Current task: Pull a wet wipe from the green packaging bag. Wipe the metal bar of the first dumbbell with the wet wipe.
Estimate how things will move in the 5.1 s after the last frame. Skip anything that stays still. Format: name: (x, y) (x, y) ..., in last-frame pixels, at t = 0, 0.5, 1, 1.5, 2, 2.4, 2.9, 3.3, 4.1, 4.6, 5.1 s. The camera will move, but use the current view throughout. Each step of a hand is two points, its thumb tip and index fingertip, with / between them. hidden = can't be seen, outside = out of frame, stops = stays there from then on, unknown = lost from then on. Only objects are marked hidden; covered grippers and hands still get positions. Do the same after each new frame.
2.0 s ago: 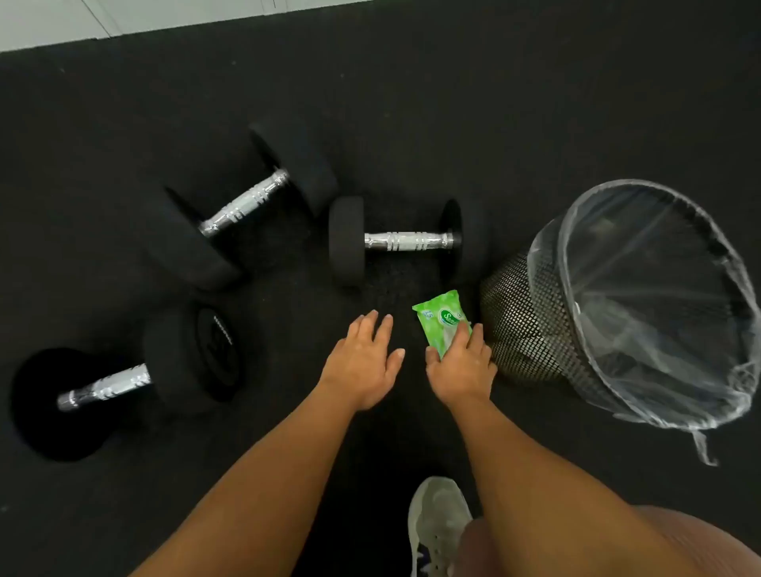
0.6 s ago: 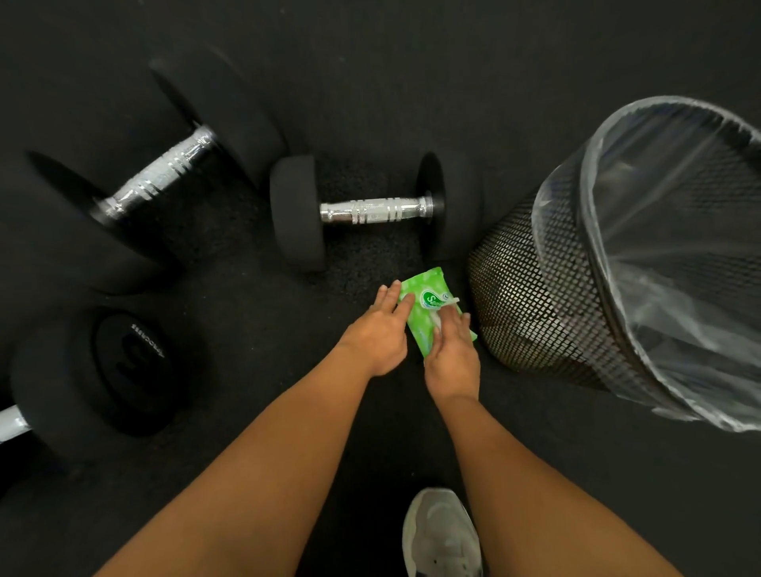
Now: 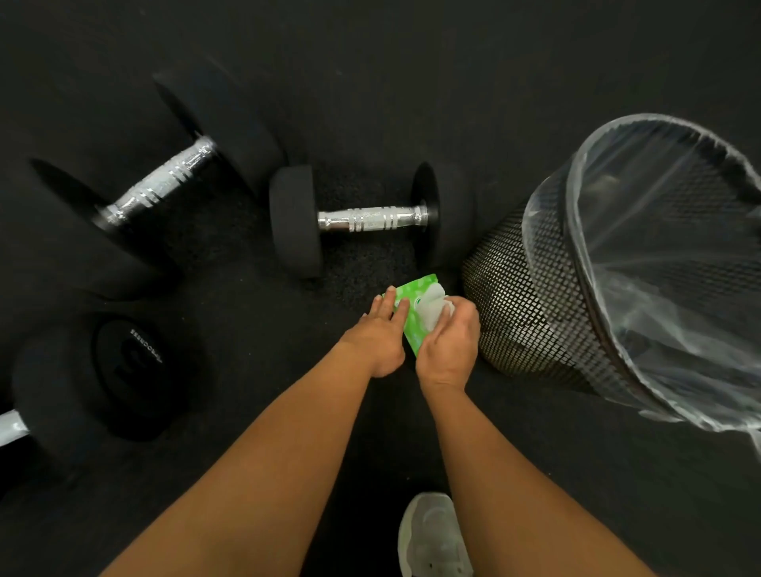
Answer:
white wet wipe: (432, 307) (389, 273) (296, 208) (131, 249) outside outside outside hidden outside outside outside
left hand: (394, 345)/(403, 294) (383, 283)/(389, 261) (269, 222)/(296, 222) (141, 250)/(134, 253) outside unknown
right hand: (449, 303)/(446, 302) (404, 271)/(401, 266) (305, 241)/(311, 233) (146, 237)/(159, 238) outside outside unknown

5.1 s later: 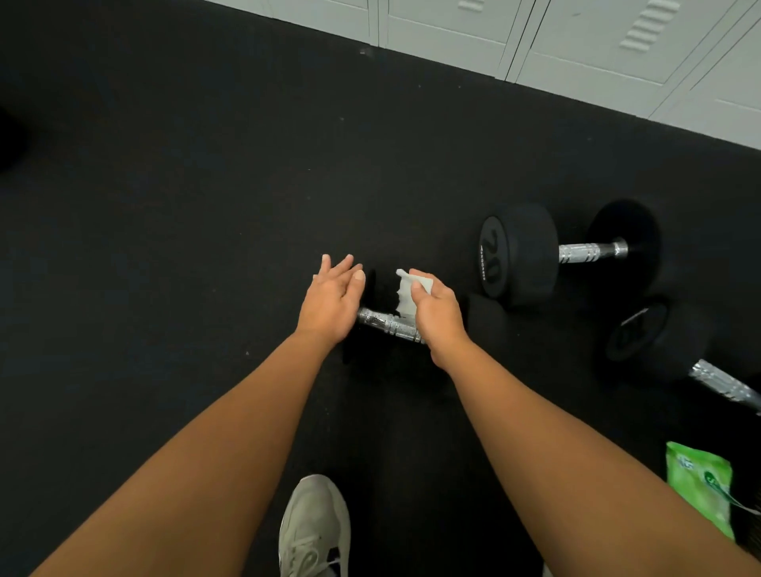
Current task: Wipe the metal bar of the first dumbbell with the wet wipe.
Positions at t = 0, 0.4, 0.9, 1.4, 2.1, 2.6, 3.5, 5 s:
white wet wipe: (410, 296) (380, 319) (392, 319) (381, 311) (385, 319) (375, 317) (375, 327) hidden
black dumbbell with chrome handle: (401, 327) (401, 327) (410, 328) (410, 330) (409, 332) (409, 338) (406, 347) (407, 346)
left hand: (357, 271)/(358, 261) (360, 283)/(361, 261) (360, 281)/(359, 263) (355, 281)/(356, 263) (352, 289)/(354, 271) (350, 300)/(350, 282) (346, 320)/(343, 296) (347, 317)/(343, 293)
right hand: (418, 281)/(409, 265) (376, 337)/(379, 305) (376, 349)/(377, 306) (367, 331)/(370, 300) (367, 342)/(370, 310) (363, 340)/(366, 309) (366, 339)/(371, 316) (364, 340)/(371, 319)

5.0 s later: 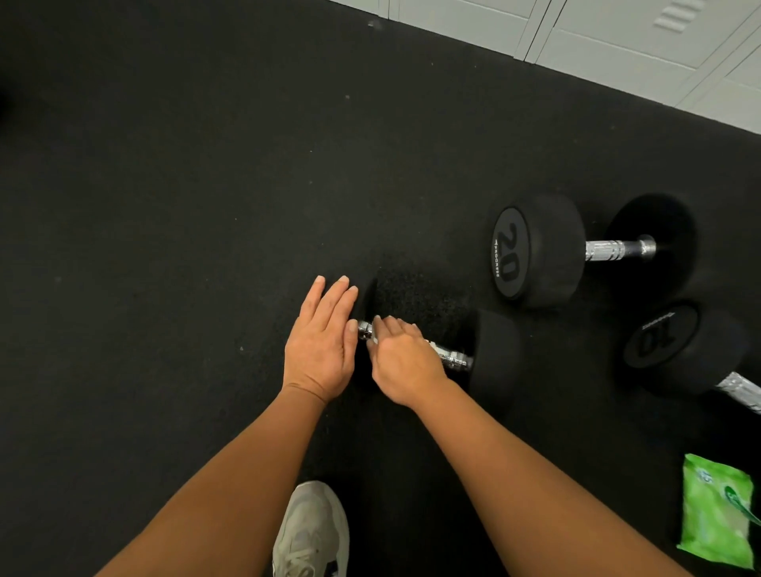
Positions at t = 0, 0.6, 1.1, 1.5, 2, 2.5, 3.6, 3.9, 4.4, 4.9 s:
black dumbbell with chrome handle: (415, 346) (417, 341) (422, 332) (422, 329) (423, 324) (423, 323) (424, 327) (423, 329) (421, 333) (419, 338)
left hand: (352, 315)/(347, 288) (356, 304)/(351, 281) (363, 282)/(360, 262) (364, 279)/(361, 259) (367, 269)/(367, 250) (367, 265)/(368, 247) (365, 275)/(364, 256) (365, 275)/(363, 257) (359, 287)/(358, 265) (356, 299)/(353, 276)
right hand: (369, 340)/(376, 317) (369, 333)/(372, 306) (382, 355)/(379, 313) (375, 350)/(376, 308) (390, 349)/(384, 306) (388, 346)/(393, 304) (371, 341)/(378, 303) (375, 343)/(387, 307) (368, 338)/(375, 300) (371, 332)/(373, 313)

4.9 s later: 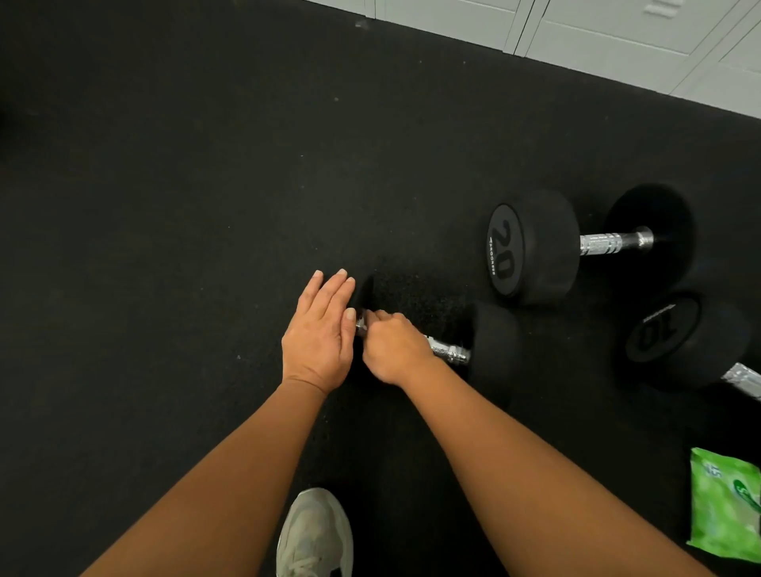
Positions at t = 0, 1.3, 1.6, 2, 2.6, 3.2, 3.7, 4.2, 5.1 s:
white wet wipe: hidden (394, 324) (386, 329) (387, 325) (396, 340) (453, 282) (460, 289) (443, 301) (434, 321)
left hand: (348, 304)/(345, 281) (351, 300)/(348, 276) (355, 292)/(351, 268) (357, 282)/(356, 258) (360, 270)/(360, 258) (440, 275)/(399, 259) (447, 283)/(434, 260) (459, 281)/(466, 278) (448, 326)/(445, 309)
right hand: (366, 336)/(368, 318) (375, 356)/(377, 312) (383, 367)/(368, 326) (386, 370)/(374, 329) (398, 310)/(387, 300) (471, 269)/(463, 256) (482, 270)/(471, 254) (503, 251)/(441, 275) (489, 304)/(492, 284)

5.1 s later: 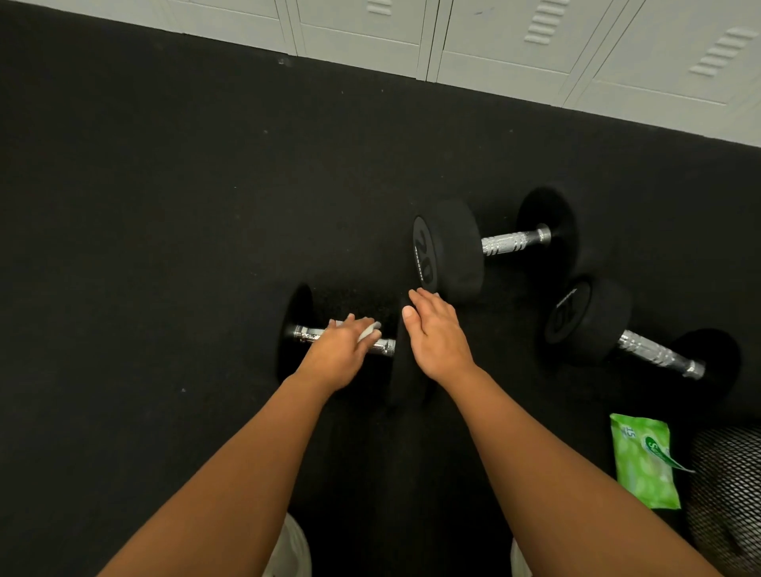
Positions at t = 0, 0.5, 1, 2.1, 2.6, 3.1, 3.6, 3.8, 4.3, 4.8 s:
white wet wipe: (364, 330) (351, 334) (356, 339) (370, 347) (371, 346) (377, 352) (379, 356) hidden hidden hidden
black dumbbell with chrome handle: (344, 340) (344, 343) (344, 347) (341, 349) (343, 350) (342, 350) (342, 350) (342, 350) (341, 364) (341, 363)
left hand: (375, 332)/(374, 317) (377, 350)/(378, 324) (377, 352)/(379, 331) (383, 375)/(388, 343) (377, 374)/(385, 343) (380, 366)/(385, 338) (382, 361)/(387, 343) (384, 343)/(374, 355) (377, 362)/(382, 347) (379, 367)/(379, 353)
right hand: (407, 307)/(412, 289) (403, 304)/(412, 291) (405, 315)/(410, 294) (406, 322)/(409, 300) (407, 324)/(409, 301) (406, 324)/(409, 300) (406, 324)/(409, 300) (407, 324)/(408, 300) (402, 351)/(406, 323) (403, 351)/(407, 323)

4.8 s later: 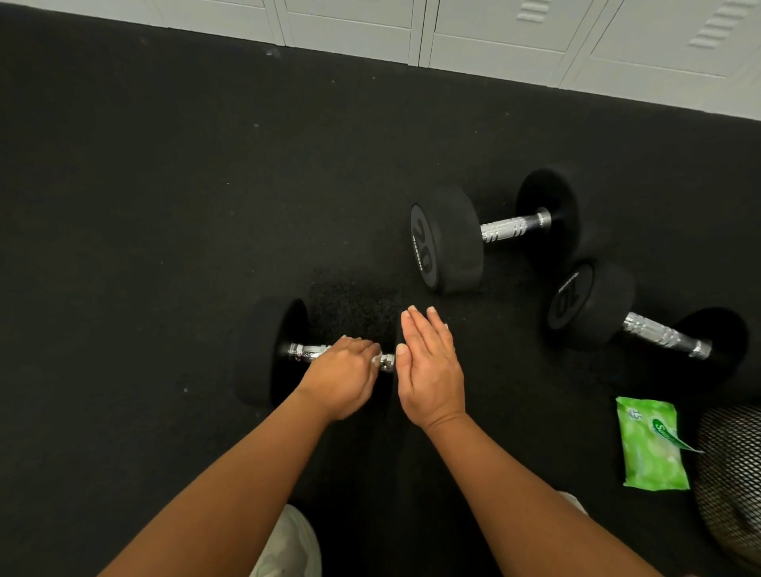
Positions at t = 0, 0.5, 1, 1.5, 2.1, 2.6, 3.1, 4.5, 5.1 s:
white wet wipe: hidden hidden (368, 342) (360, 331) (374, 331) stops
black dumbbell with chrome handle: (342, 357) (343, 357) (342, 350) (345, 339) (345, 334) stops
left hand: (381, 359)/(380, 346) (375, 350)/(374, 349) (379, 365)/(381, 332) (380, 355)/(377, 325) (385, 367)/(387, 330) (381, 381)/(384, 343) (382, 376)/(387, 336) (382, 362)/(390, 321) (378, 370)/(383, 331)
right hand: (404, 342)/(407, 314) (403, 344)/(407, 315) (405, 328)/(407, 302) (406, 301)/(409, 281) (409, 292)/(409, 275) stops

